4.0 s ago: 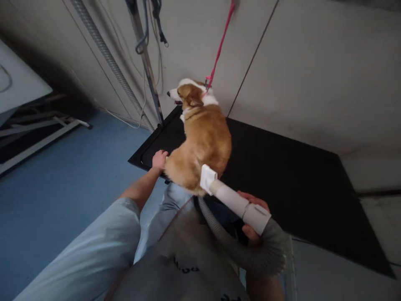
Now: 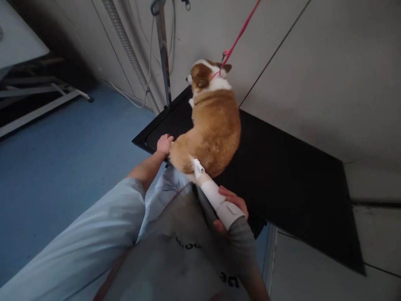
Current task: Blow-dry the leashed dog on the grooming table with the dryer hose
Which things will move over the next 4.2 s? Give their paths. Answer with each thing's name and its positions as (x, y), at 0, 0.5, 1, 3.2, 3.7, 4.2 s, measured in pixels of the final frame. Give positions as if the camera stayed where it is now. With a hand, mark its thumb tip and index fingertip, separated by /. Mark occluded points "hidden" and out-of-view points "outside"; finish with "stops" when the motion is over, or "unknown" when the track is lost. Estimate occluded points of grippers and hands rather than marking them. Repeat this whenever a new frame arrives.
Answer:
grey ribbed dryer hose with white nozzle: (229, 214) (221, 219) (209, 216) (288, 199) (280, 198) (295, 193)
left hand: (174, 143)/(173, 141) (173, 143)/(173, 141) (173, 143)/(173, 142) (217, 158)/(221, 152) (214, 159)/(215, 142) (220, 150)/(221, 135)
right hand: (216, 219)/(228, 200) (208, 224)/(224, 204) (193, 223)/(210, 202) (285, 197)/(288, 193) (278, 195)/(281, 193) (293, 192)/(294, 187)

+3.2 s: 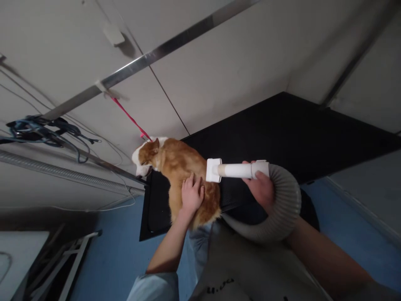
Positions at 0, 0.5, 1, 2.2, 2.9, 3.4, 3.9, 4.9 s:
grey ribbed dryer hose with white nozzle: (259, 170) (259, 171) (255, 163) (212, 130) (234, 139) (206, 127) (208, 128) (211, 131)
left hand: (202, 186)/(201, 178) (201, 188)/(190, 177) (197, 180)/(187, 169) (205, 173)/(185, 165) (184, 156)/(179, 153) (190, 162)/(175, 160) (190, 162)/(175, 161) (198, 167)/(192, 156)
right hand: (255, 171)/(256, 165) (254, 173)/(257, 166) (251, 165)/(252, 158) (206, 130)/(210, 127) (229, 141)/(230, 136) (200, 126)/(203, 124) unknown

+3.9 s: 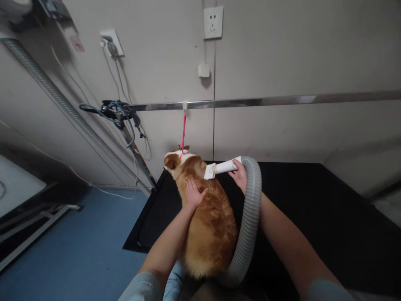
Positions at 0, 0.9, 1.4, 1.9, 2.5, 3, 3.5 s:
grey ribbed dryer hose with white nozzle: (245, 171) (251, 177) (254, 187) (257, 198) (298, 273) (294, 285) (290, 299)
left hand: (206, 188)/(192, 180) (215, 200)/(212, 185) (219, 219)/(219, 205) (215, 226)/(212, 208) (209, 238)/(206, 219) (214, 262)/(217, 255) (193, 222)/(194, 221)

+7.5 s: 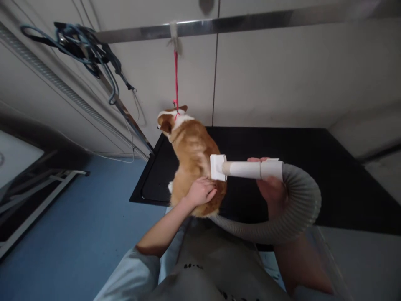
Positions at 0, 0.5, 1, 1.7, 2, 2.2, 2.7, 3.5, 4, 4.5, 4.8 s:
grey ribbed dryer hose with white nozzle: (271, 171) (284, 224) (255, 243) (239, 185) (244, 165) (242, 158) (270, 152) (278, 178) (287, 212) (278, 164) (264, 139)
left hand: (215, 189)/(216, 190) (208, 207)/(210, 204) (205, 194)/(203, 181) (205, 182)/(197, 170) (203, 186)/(195, 171) (197, 189)/(191, 174) (191, 192)/(185, 177) (206, 191)/(203, 178) (210, 191)/(209, 178) (210, 154)/(211, 146) (205, 151)/(192, 140)
right hand: (263, 170)/(260, 163) (272, 229)/(268, 207) (237, 250)/(247, 224) (240, 185)/(239, 177) (243, 160)/(243, 157) (239, 150)/(240, 147) (273, 153)/(281, 153) unknown

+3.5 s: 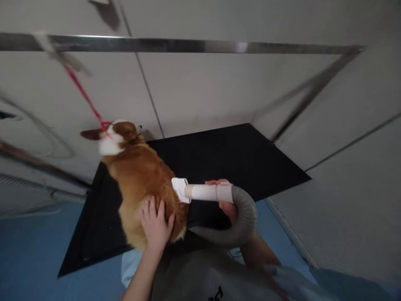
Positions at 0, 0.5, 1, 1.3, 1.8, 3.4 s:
grey ribbed dryer hose with white nozzle: (225, 173) (235, 203) (220, 163) (204, 144) (182, 134) (154, 134)
left hand: (168, 210)/(161, 198) (172, 209)/(168, 195) (162, 170)/(162, 161) (159, 167)/(141, 159) (162, 171)/(140, 167) (168, 166)/(152, 160)

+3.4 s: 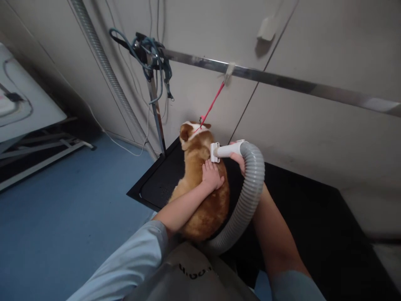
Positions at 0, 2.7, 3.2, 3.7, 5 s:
grey ribbed dryer hose with white nozzle: (238, 149) hidden (205, 144) (242, 152) (272, 192)

